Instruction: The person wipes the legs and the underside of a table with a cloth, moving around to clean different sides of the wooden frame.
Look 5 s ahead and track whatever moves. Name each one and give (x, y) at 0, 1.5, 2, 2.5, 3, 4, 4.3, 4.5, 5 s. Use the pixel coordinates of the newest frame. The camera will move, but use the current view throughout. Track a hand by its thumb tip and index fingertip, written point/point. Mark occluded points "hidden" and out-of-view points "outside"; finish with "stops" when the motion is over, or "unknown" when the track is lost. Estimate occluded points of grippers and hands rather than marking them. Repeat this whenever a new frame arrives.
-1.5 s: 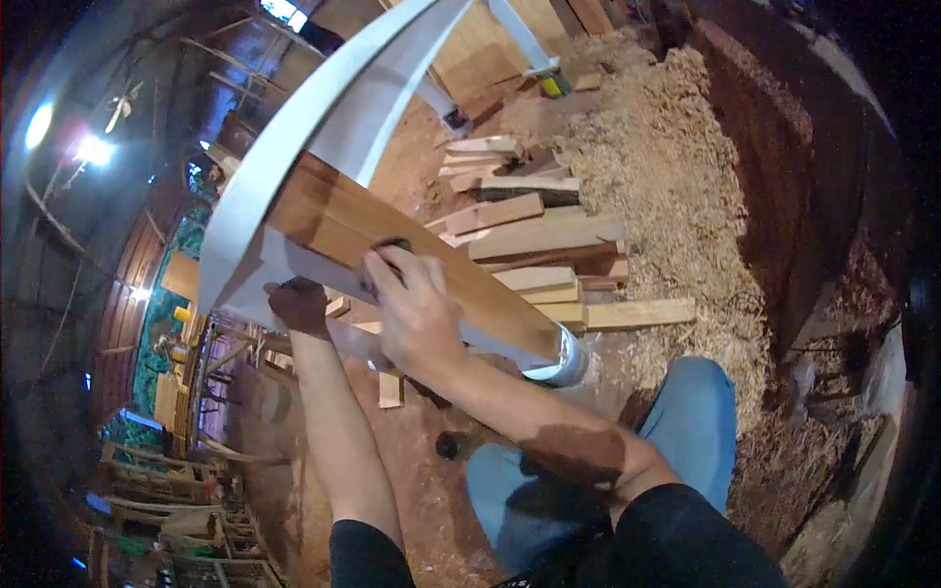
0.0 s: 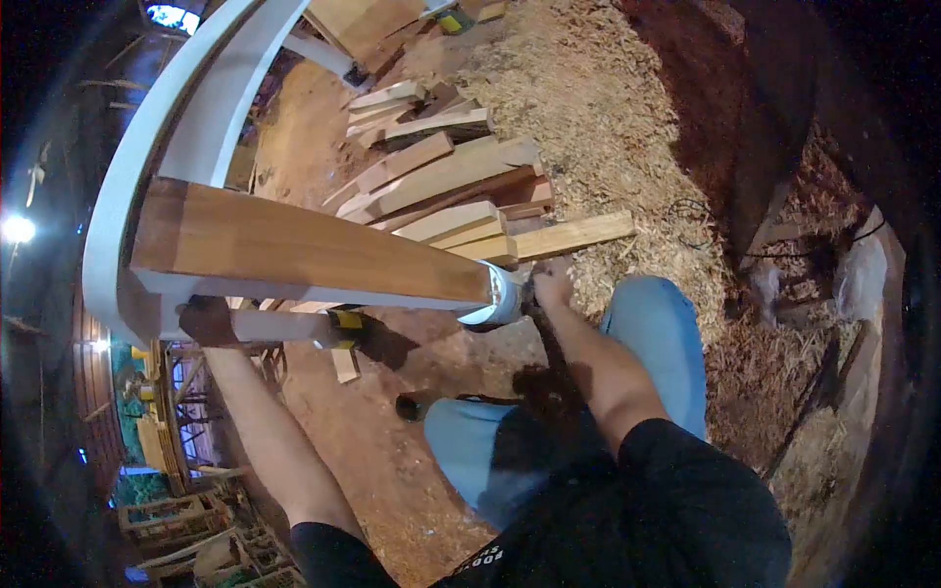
brown-stained cloth: (532, 290) (503, 242) (500, 291) (478, 282) (508, 281) (343, 245) (158, 234) (392, 201) (508, 278)
right hand: (539, 272)/(543, 264) (508, 232)/(498, 231) (501, 282)/(502, 274) (489, 261)/(481, 255) (523, 264)/(520, 261) (343, 254)/(335, 233) (171, 197)/(167, 183) (404, 181)/(373, 169) (520, 266)/(516, 270)

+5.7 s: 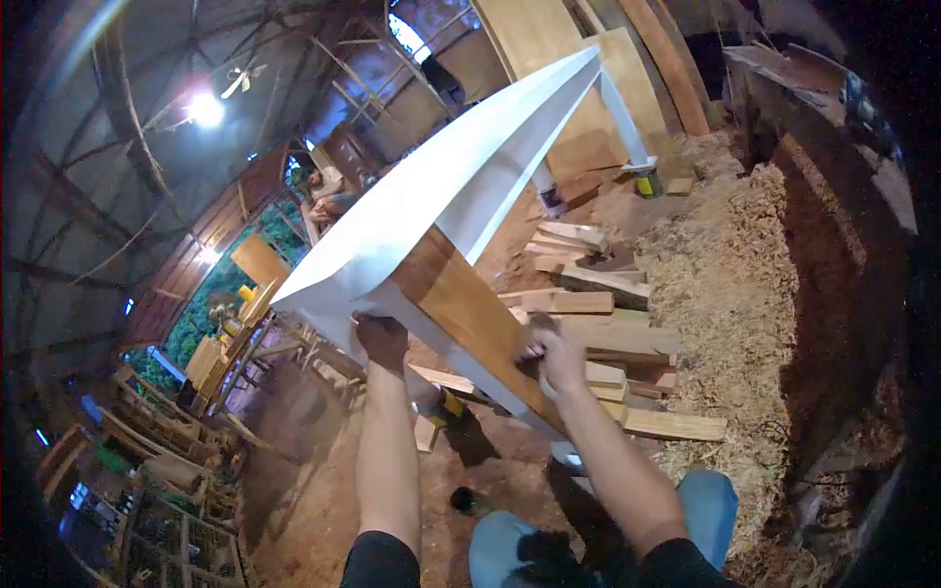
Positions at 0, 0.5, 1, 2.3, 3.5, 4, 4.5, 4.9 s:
brown-stained cloth: (534, 341) (595, 292) (663, 393) (547, 489) (363, 337) (364, 317) (349, 318) (345, 318)
left hand: (372, 308)/(381, 294) (375, 310)/(381, 294) (392, 309)/(373, 305) (394, 305)/(387, 294) (353, 311)/(377, 287) (354, 310)/(383, 287) (350, 312)/(379, 287) (347, 314)/(377, 287)
right hand: (534, 333)/(535, 320) (620, 287)/(607, 271) (679, 387)/(679, 385) (539, 481)/(534, 482) (374, 358)/(357, 336) (368, 323)/(355, 300) (353, 320)/(340, 304) (349, 321)/(340, 309)

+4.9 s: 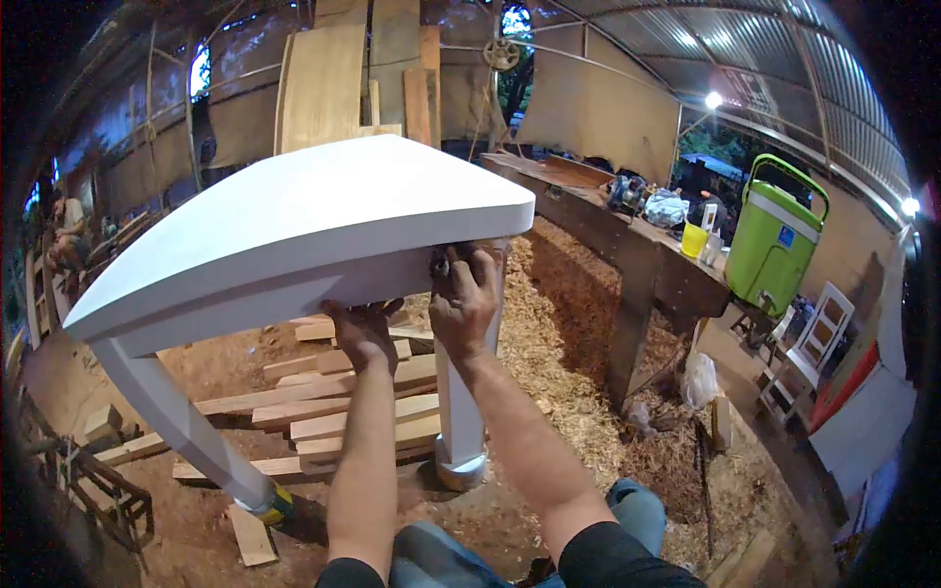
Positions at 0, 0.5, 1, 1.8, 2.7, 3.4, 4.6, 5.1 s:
brown-stained cloth: (447, 265) (456, 262) (442, 265) (472, 268) (509, 258) (455, 302) (482, 328) (490, 306)
right hand: (452, 268)/(451, 250) (460, 267)/(463, 248) (449, 267)/(449, 251) (470, 270)/(475, 253) (509, 266)/(511, 248) (461, 315)/(455, 289) (490, 325)/(494, 311) (491, 324)/(494, 299)

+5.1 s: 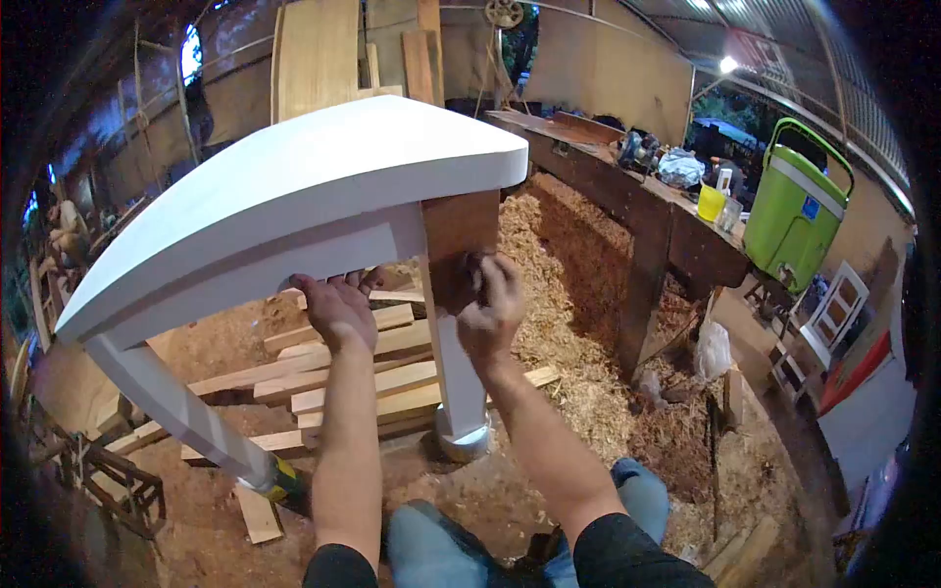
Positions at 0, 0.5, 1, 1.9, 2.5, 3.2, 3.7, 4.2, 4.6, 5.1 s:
brown-stained cloth: (478, 272) (478, 295) (450, 353) (468, 347) (473, 346) (475, 356) (447, 378) (456, 365) (445, 371) (487, 355)
right hand: (481, 293)/(483, 263) (472, 315)/(478, 292) (455, 352)/(456, 332) (467, 352)/(474, 331) (476, 348)/(481, 327) (468, 359)/(477, 342) (449, 381)/(457, 364) (452, 371)/(463, 353) (452, 375)/(456, 358) (480, 357)/(493, 346)

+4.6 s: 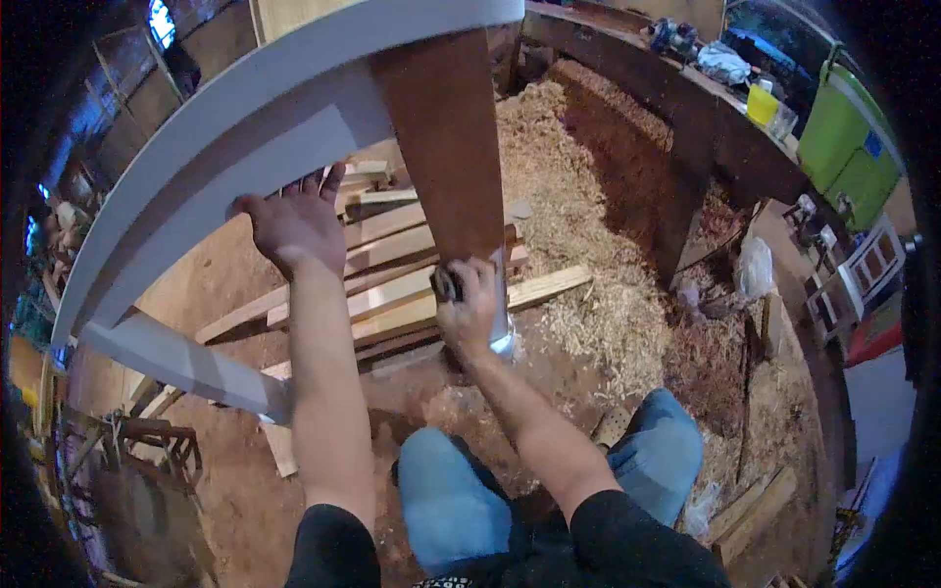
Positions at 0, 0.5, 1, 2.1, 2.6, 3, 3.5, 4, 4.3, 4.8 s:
brown-stained cloth: (445, 284) (501, 260) (496, 291) (468, 310) (478, 317) (463, 301) (485, 350) (494, 343) (499, 341) (478, 349)
left hand: (232, 195)/(268, 149) (231, 197)/(271, 149) (234, 194)/(270, 149) (233, 196)/(269, 150) (234, 196)/(269, 150) (231, 198)/(269, 152) (244, 184)/(275, 146) (253, 188)/(278, 139) (261, 188)/(272, 140) (254, 194)/(284, 142)
right hand: (456, 288)/(459, 267) (492, 263)/(508, 249) (492, 285)/(504, 271) (466, 315)/(491, 283) (478, 315)/(493, 305) (466, 296)/(476, 283) (485, 349)/(491, 343) (494, 338)/(502, 337) (505, 337)/(507, 336) (482, 341)/(488, 336)

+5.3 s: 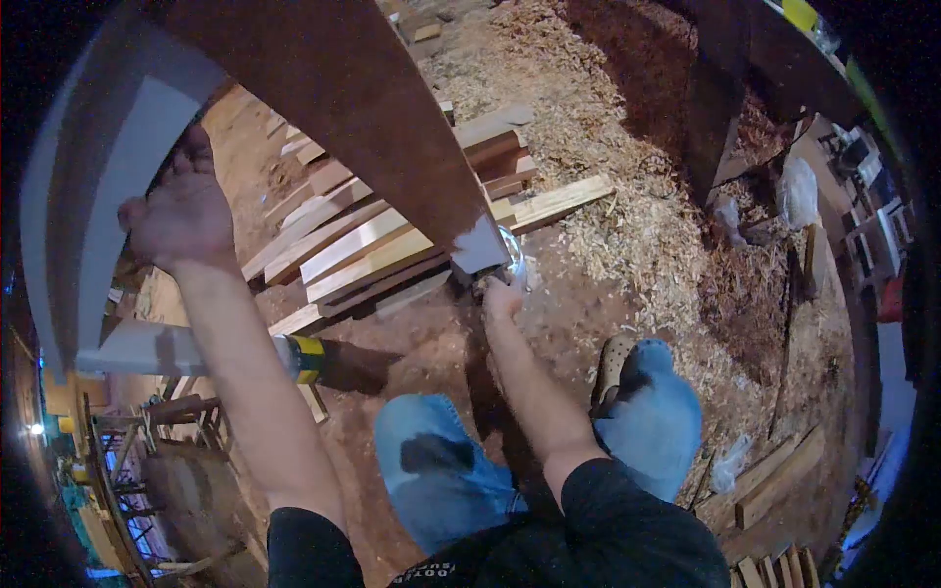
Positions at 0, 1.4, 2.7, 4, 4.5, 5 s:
brown-stained cloth: (490, 281) (514, 277) (505, 263) (483, 236) (483, 231) (466, 268)
right hand: (488, 278)/(496, 272) (534, 274)/(524, 263) (501, 258)/(508, 255) (482, 237)/(494, 231) (489, 226)/(496, 216) (467, 261)/(476, 256)

